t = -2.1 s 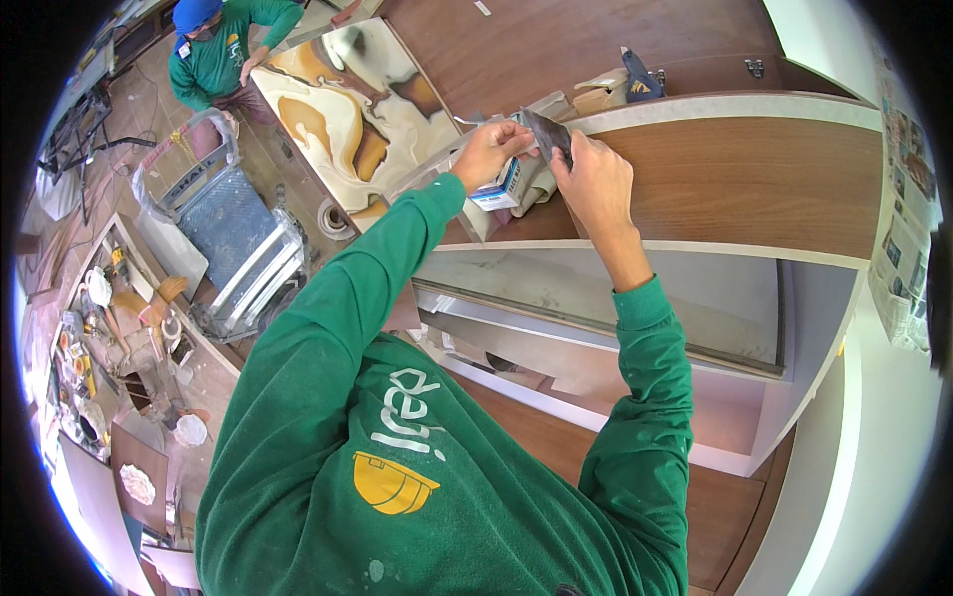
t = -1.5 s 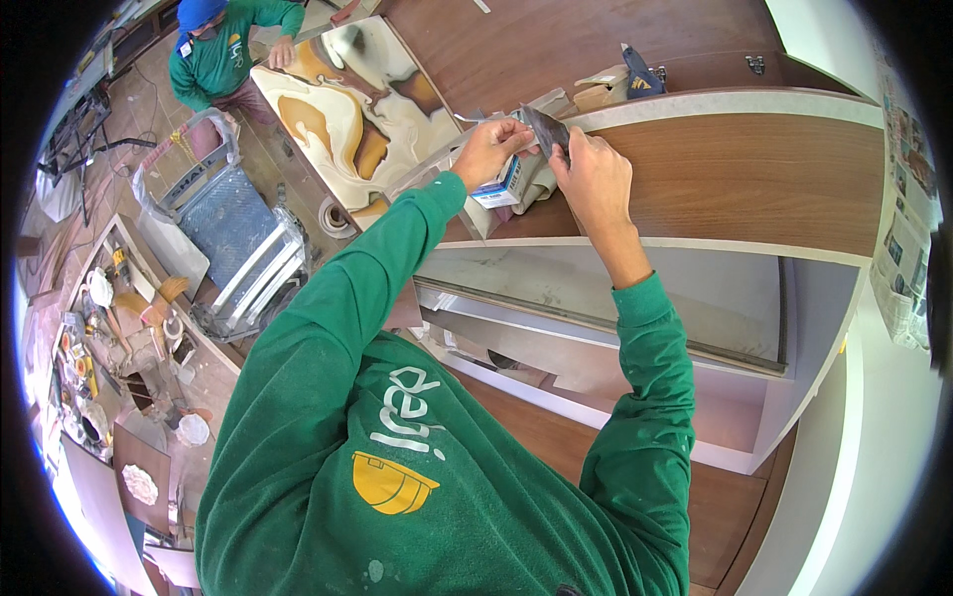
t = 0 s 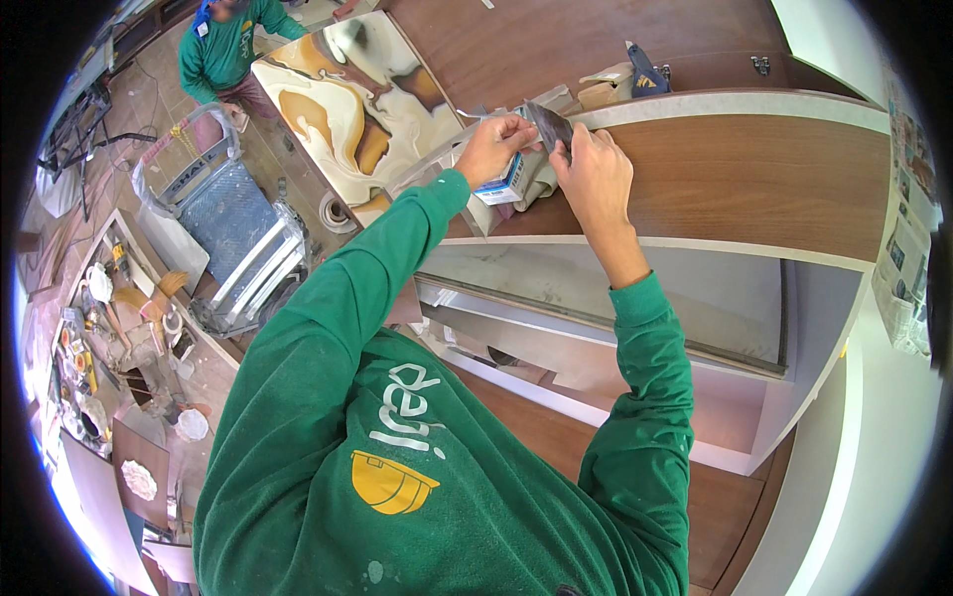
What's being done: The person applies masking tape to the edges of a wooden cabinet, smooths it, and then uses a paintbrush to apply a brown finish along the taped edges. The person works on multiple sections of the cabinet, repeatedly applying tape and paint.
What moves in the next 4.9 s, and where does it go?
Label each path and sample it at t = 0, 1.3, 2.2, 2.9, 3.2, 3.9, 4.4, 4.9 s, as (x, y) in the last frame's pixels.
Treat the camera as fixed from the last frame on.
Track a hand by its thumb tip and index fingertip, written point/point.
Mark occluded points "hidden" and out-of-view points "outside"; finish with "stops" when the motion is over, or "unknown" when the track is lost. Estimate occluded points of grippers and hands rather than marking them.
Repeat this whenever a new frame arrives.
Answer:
dark metal scraper blade: (549, 125) (548, 125) (548, 124) (546, 124) (546, 124) (545, 125) (492, 302) (450, 317)
roll of masking tape: hidden (457, 160) (456, 161) (456, 159) (457, 154) (470, 162) (481, 225) (494, 304)
left hand: (536, 131)/(536, 139) (535, 136)/(527, 133) (535, 135)/(526, 127) (533, 138)/(525, 132) (535, 140)/(528, 133) (539, 179)/(534, 170) (537, 227)/(540, 207) (552, 305)/(574, 264)
right hand: (560, 147)/(575, 150) (555, 150)/(571, 149) (560, 148)/(573, 149) (557, 148)/(570, 149) (558, 147)/(570, 147) (557, 149)/(572, 149) (502, 303)/(507, 280) (451, 326)/(462, 313)

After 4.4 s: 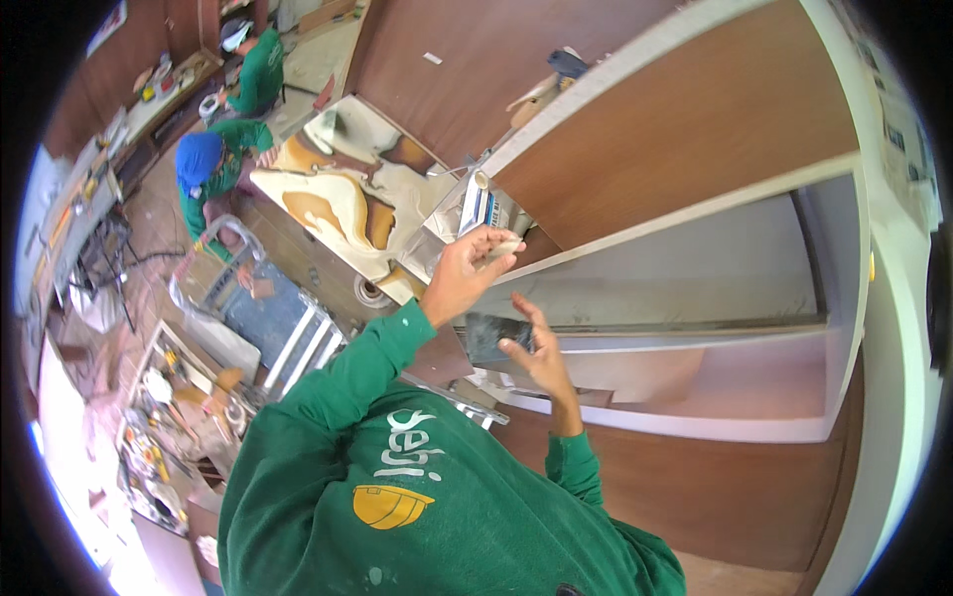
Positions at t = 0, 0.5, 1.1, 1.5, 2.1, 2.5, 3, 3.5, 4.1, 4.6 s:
dark metal scraper blade: (496, 338) (474, 363) (485, 399) (535, 400) (518, 394) (487, 382) (491, 384) (501, 384) (493, 385) (465, 375)
roll of masking tape: (463, 272) (488, 341) (487, 362) (544, 389) (523, 408) (495, 392) (512, 393) (519, 393) (511, 389) (476, 359)
left hand: (511, 258)/(510, 239) (531, 328)/(547, 283) (469, 195)/(448, 144) (457, 173)/(448, 130) (308, 321)/(288, 291) (285, 338)/(250, 306) (281, 338)/(257, 326) (304, 342)/(273, 336) (293, 330)/(274, 337) (356, 326)/(346, 313)
right hand: (504, 337)/(507, 315) (462, 369)/(470, 355) (461, 405)/(470, 393) (514, 409)/(518, 409) (503, 408)/(507, 404) (480, 399)/(482, 391) (494, 398)/(497, 392) (499, 398)/(503, 392) (494, 396)/(497, 391) (472, 377)/(467, 366)

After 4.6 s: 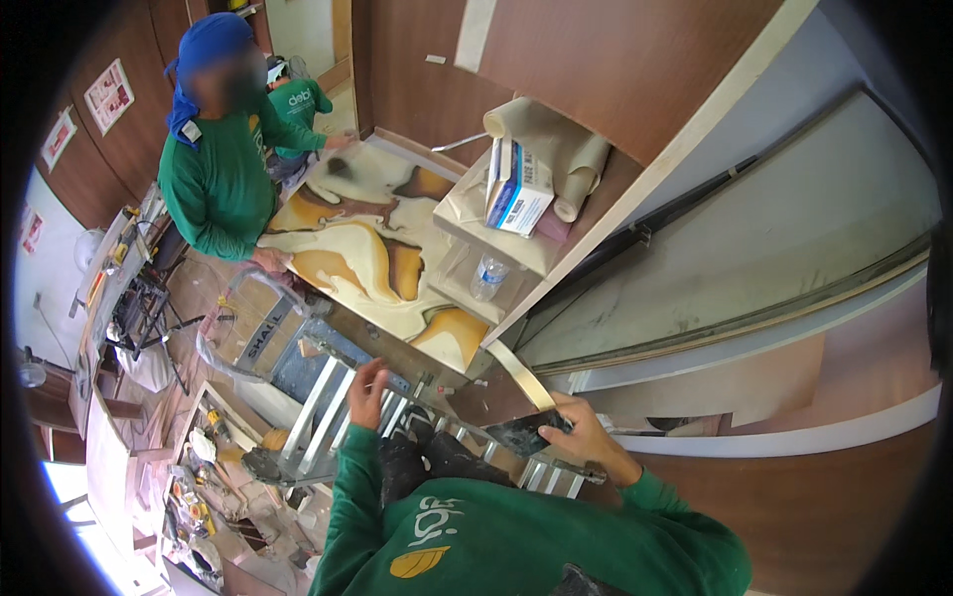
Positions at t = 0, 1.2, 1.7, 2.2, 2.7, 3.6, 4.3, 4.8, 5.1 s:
dark metal scraper blade: (524, 432) (452, 416) (509, 251) (495, 244) (508, 256) stops
roll of masking tape: (545, 405) (415, 386) (347, 375) (353, 369) (514, 325) (623, 250) (695, 224) (685, 232) (699, 233)
left hand: (385, 376)/(375, 360) (382, 371)/(419, 365) (317, 369)/(344, 360) (324, 357)/(351, 352) (478, 313)/(489, 277) (491, 158)/(487, 158) (471, 66)/(474, 57) (476, 60)/(493, 44) (447, 70)/(455, 47)
right hand: (541, 432)/(533, 417) (464, 416)/(445, 391) (528, 291)/(507, 254) (504, 278)/(503, 239) (517, 360)/(513, 326) (622, 296)/(620, 234) (686, 251)/(689, 188) (671, 249)/(679, 201) (674, 241)/(690, 212)

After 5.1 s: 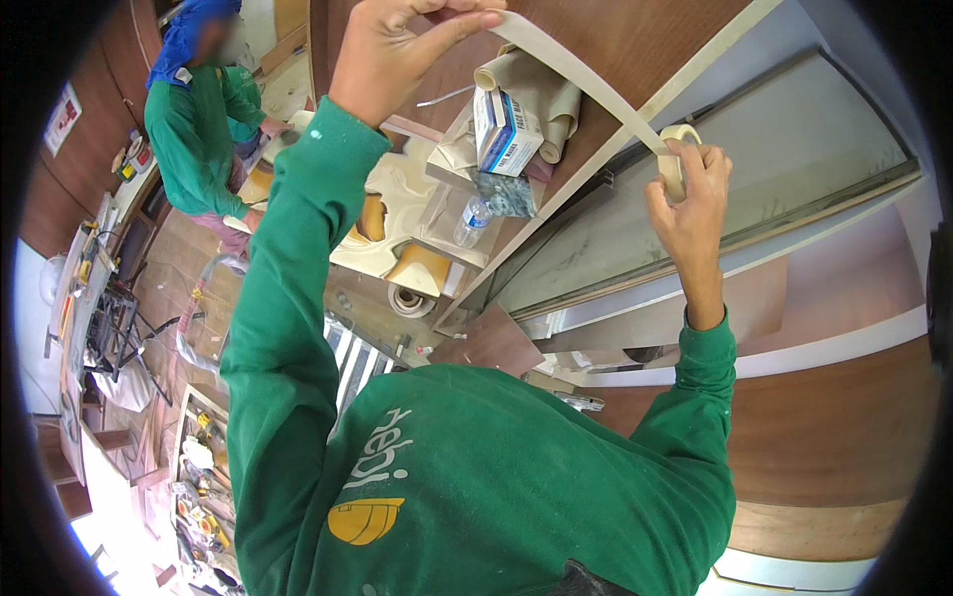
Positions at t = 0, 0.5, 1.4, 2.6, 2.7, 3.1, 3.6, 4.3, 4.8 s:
roll of masking tape: (677, 162) (667, 139) (663, 157) stops
left hand: (482, 25)/(490, 7) (472, 33)/(472, 19) (476, 20)/outside (485, 26)/outside (486, 25)/outside (483, 27)/outside (482, 28)/outside (483, 27)/outside (486, 25)/outside
right hand: (657, 170)/(669, 146) (641, 123)/(659, 130) (645, 111)/(666, 114) (649, 114)/(667, 117) stops

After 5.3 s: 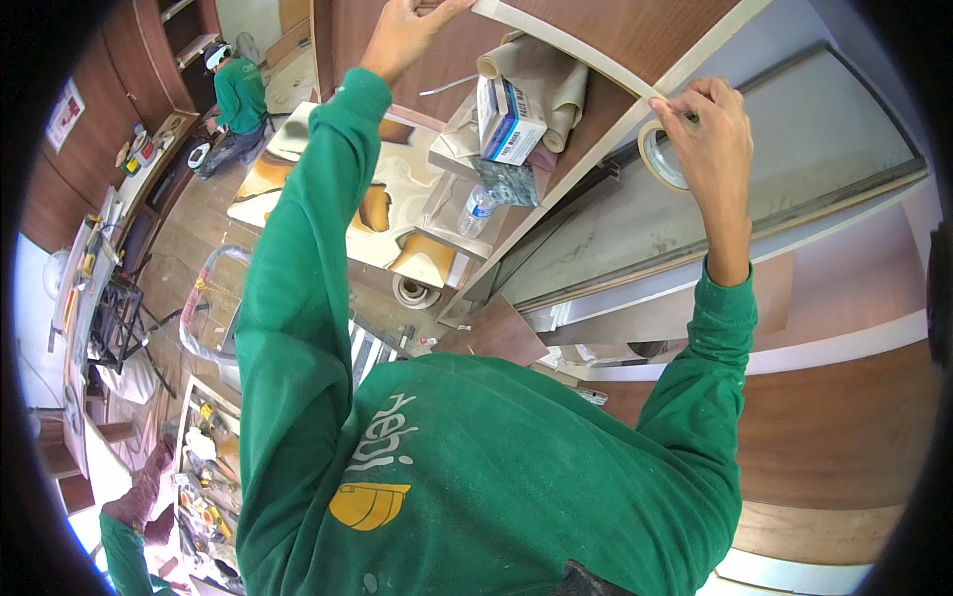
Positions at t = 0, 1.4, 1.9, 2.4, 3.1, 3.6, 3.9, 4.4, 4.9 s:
left hand: (476, 3)/outside (487, 70)/(522, 17) (496, 82)/(539, 28) unknown

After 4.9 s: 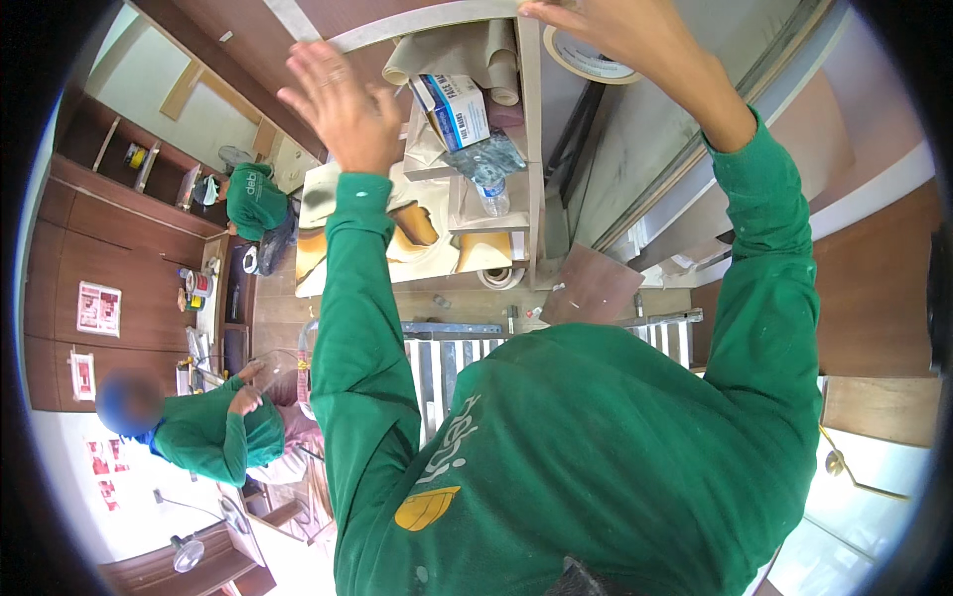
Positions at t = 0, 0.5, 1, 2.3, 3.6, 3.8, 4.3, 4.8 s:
dark metal scraper blade: (485, 158) (485, 158) (485, 158) (439, 75) (457, 20) stops
left hand: (379, 82)/(321, 37) (477, 76)/(512, 12) (432, 94)/(407, 36) (415, 97)/(391, 64) (454, 6)/(394, 5) (453, 5)/(394, 7) (459, 3)/(396, 4) (463, 1)/outside

